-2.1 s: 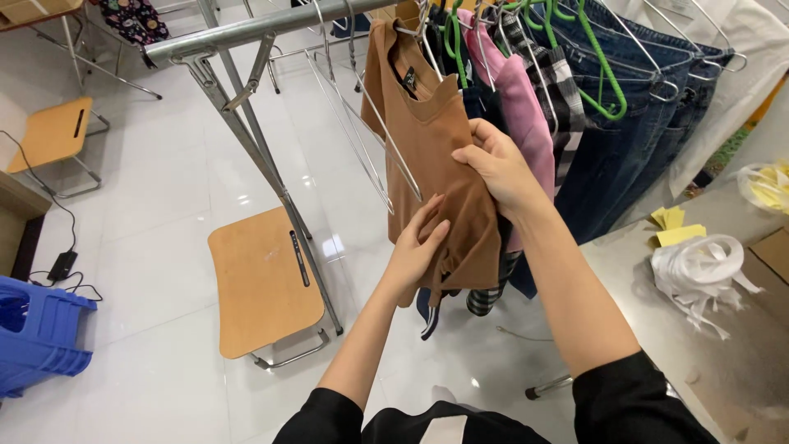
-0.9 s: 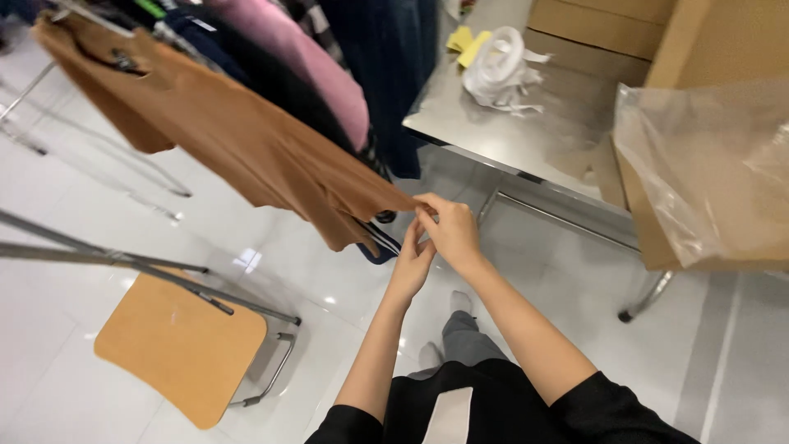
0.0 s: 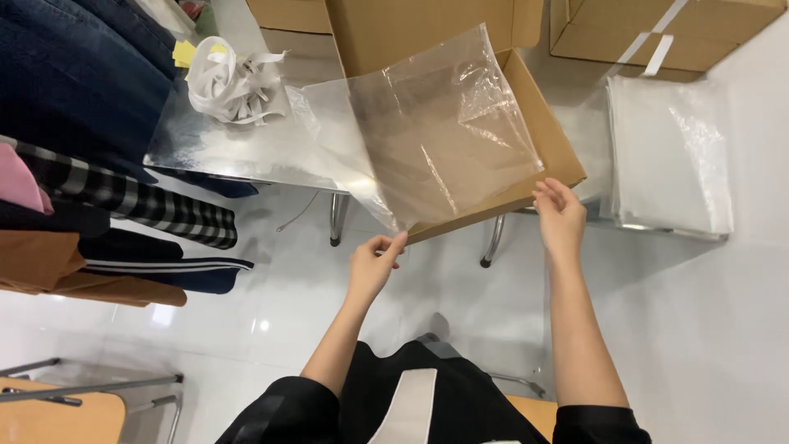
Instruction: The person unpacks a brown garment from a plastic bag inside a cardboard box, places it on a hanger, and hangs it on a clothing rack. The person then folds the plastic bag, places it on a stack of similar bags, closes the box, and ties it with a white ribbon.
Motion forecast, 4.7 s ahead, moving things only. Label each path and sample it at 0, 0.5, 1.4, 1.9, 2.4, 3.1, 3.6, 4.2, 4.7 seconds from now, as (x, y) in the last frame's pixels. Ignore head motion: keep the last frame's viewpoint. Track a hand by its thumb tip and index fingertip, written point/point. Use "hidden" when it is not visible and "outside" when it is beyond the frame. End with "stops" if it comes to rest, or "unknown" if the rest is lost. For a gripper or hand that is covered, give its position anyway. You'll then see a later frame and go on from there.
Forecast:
clear plastic bag: (422, 133) (425, 132) (402, 130) (442, 145) (443, 168) (443, 187) (451, 202) (448, 209) (442, 192)
left hand: (405, 236)/(402, 250) (400, 221)/(403, 236) (342, 210)/(321, 221) (332, 218)/(339, 222) (331, 225)/(335, 242) (320, 229)/(325, 244) (339, 179)/(333, 177) (322, 188)/(320, 188) (303, 136)/(307, 143)
right hand: (539, 197)/(547, 181) (543, 153)/(544, 163) (503, 146)/(509, 154) (573, 190)/(568, 188) (559, 236)/(559, 232) (570, 220)/(564, 219) (565, 202)/(553, 210) (564, 204)/(560, 189) (559, 190)/(558, 193)

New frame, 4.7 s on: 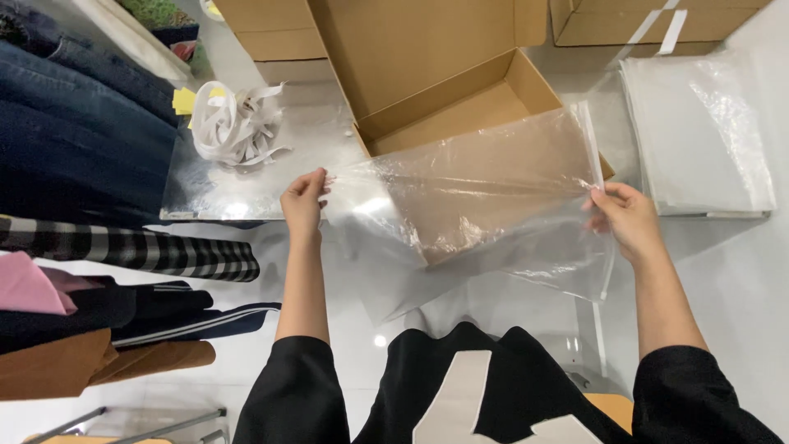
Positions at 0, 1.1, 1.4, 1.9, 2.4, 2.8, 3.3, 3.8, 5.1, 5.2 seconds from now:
clear plastic bag: (469, 207) (474, 244) (480, 243) (490, 245) (482, 236) (512, 223) (502, 244) (442, 232) (691, 250) (726, 237)
left hand: (321, 171)/(326, 177) (591, 275)/(599, 287) (581, 285)/(598, 294) (565, 306)/(584, 322) (515, 346)/(531, 355) (497, 284)/(472, 293) (463, 308)/(456, 306) (402, 307)/(399, 306) (623, 158)/(629, 159) (668, 149)/(681, 119)
right hand: (593, 190)/(592, 194) (585, 241)/(573, 237) (581, 282)/(596, 293) (578, 249)/(596, 265) (611, 176)/(615, 195) (652, 171)/(657, 190) (632, 251)/(626, 243) (547, 219)/(542, 212) outside outside

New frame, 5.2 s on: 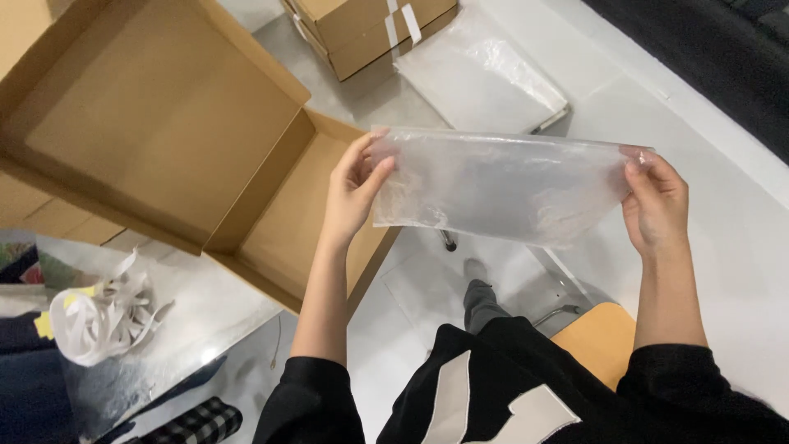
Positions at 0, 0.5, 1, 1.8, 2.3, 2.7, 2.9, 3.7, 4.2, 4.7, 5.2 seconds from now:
clear plastic bag: (503, 183) (499, 131) (486, 71) (477, 89) (476, 82) (473, 84) (469, 78) (477, 70) stops
left hand: (391, 161)/(386, 133) (433, 89)/(422, 46) (438, 1)/outside (439, 101)/(426, 100) (443, 98)/(434, 107) (436, 103)/(429, 109) (435, 104)/(429, 106) (498, 68)/(503, 48) (489, 40)/(493, 23) (448, 40)/(452, 22) (482, 73)/(470, 47)
right hand: (627, 167)/(626, 153) (596, 132)/(609, 101) (531, 122)/(570, 93) (522, 114)/(520, 121) (518, 106)/(516, 111) (536, 103)/(547, 103) (530, 86)/(542, 73) (486, 83)/(499, 60) stops

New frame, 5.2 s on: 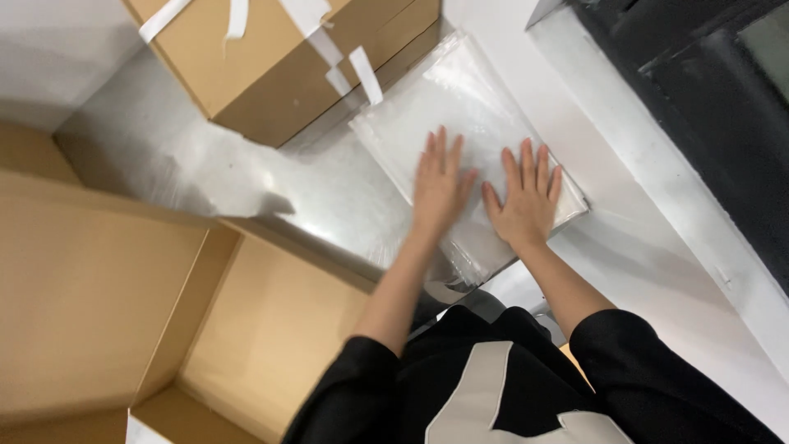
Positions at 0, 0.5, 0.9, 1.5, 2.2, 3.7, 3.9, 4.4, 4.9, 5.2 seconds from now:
plain cardboard box with hinged lid: (191, 314) (191, 314) (191, 314) (246, 275) (259, 286) (280, 288) (288, 297) (272, 314) (245, 332) (250, 331)
left hand: (475, 172)/(460, 137) (476, 259)/(455, 225) (303, 331)/(302, 307) outside outside outside outside outside outside outside
right hand: (483, 184)/(505, 151) (487, 188)/(507, 152) (486, 191)/(508, 153) (143, 237)/(131, 219) (204, 358)/(206, 326) (329, 340)/(348, 302) (358, 345)/(366, 311) (366, 392)/(346, 345) outside/(293, 420) outside/(290, 434)

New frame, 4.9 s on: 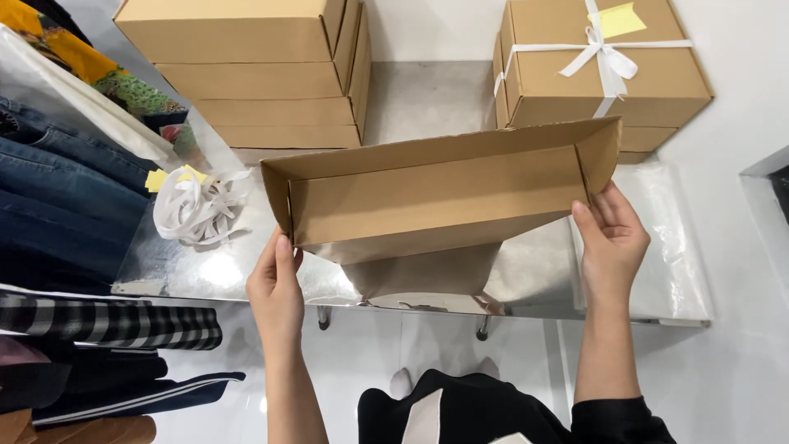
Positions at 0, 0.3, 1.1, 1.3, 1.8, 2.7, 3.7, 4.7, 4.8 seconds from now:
plain cardboard box with hinged lid: (441, 197) (444, 199) (450, 199) (444, 196) (467, 216) (396, 50) outside outside outside
left hand: (283, 241)/(286, 217) (279, 242)/(284, 220) (258, 205)/(265, 165) (290, 212)/(311, 198) (322, 197)/(328, 190) (215, 132)/(179, 109) (223, 63)/(195, 20) (457, 144)/(441, 130) (486, 142)/(475, 141)
right hand: (576, 205)/(599, 171) (577, 204)/(598, 173) (609, 170)/(620, 121) (574, 178)/(566, 169) (604, 188)/(609, 157) (547, 141)/(597, 95) (292, 65)/(281, 24) (542, 121)/(547, 99) (587, 131)/(592, 109)

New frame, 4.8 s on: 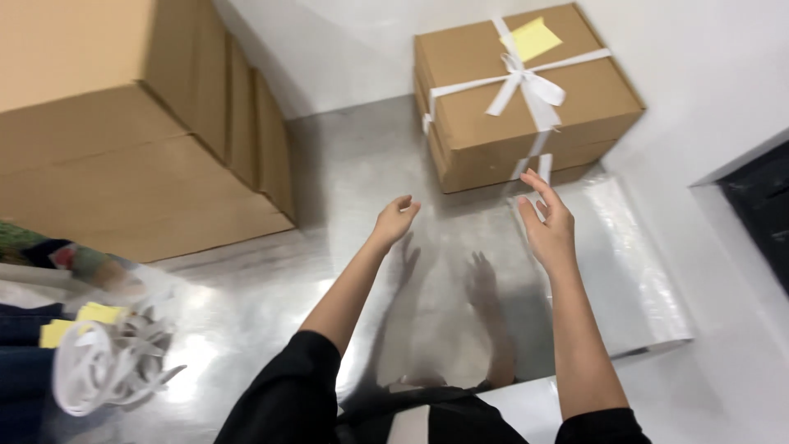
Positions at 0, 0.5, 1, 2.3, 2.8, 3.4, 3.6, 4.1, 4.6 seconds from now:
cardboard box tied with white ribbon: (524, 89) (524, 89) (520, 96) (436, 187) (395, 259) (383, 287) (380, 294) stops
yellow sticky note: (533, 39) (533, 39) (533, 39) (533, 39) (533, 39) (533, 39) (533, 39) (424, 242) (279, 274)
left hand: (421, 203)/(411, 198) (453, 152)/(450, 173) (473, 140)/(457, 171) (369, 297)/(363, 304) (272, 378)/(261, 356) (268, 402)/(268, 369) (273, 382)/(275, 354) (304, 317)/(297, 303) (225, 315)/(233, 308)
right hand: (522, 203)/(522, 177) (605, 196)/(604, 175) (592, 196)/(588, 180) (497, 222)/(542, 229) (419, 340)/(458, 339) (448, 340)/(448, 337) (418, 290)/(420, 275) (403, 235)/(410, 232) (189, 358)/(186, 356)

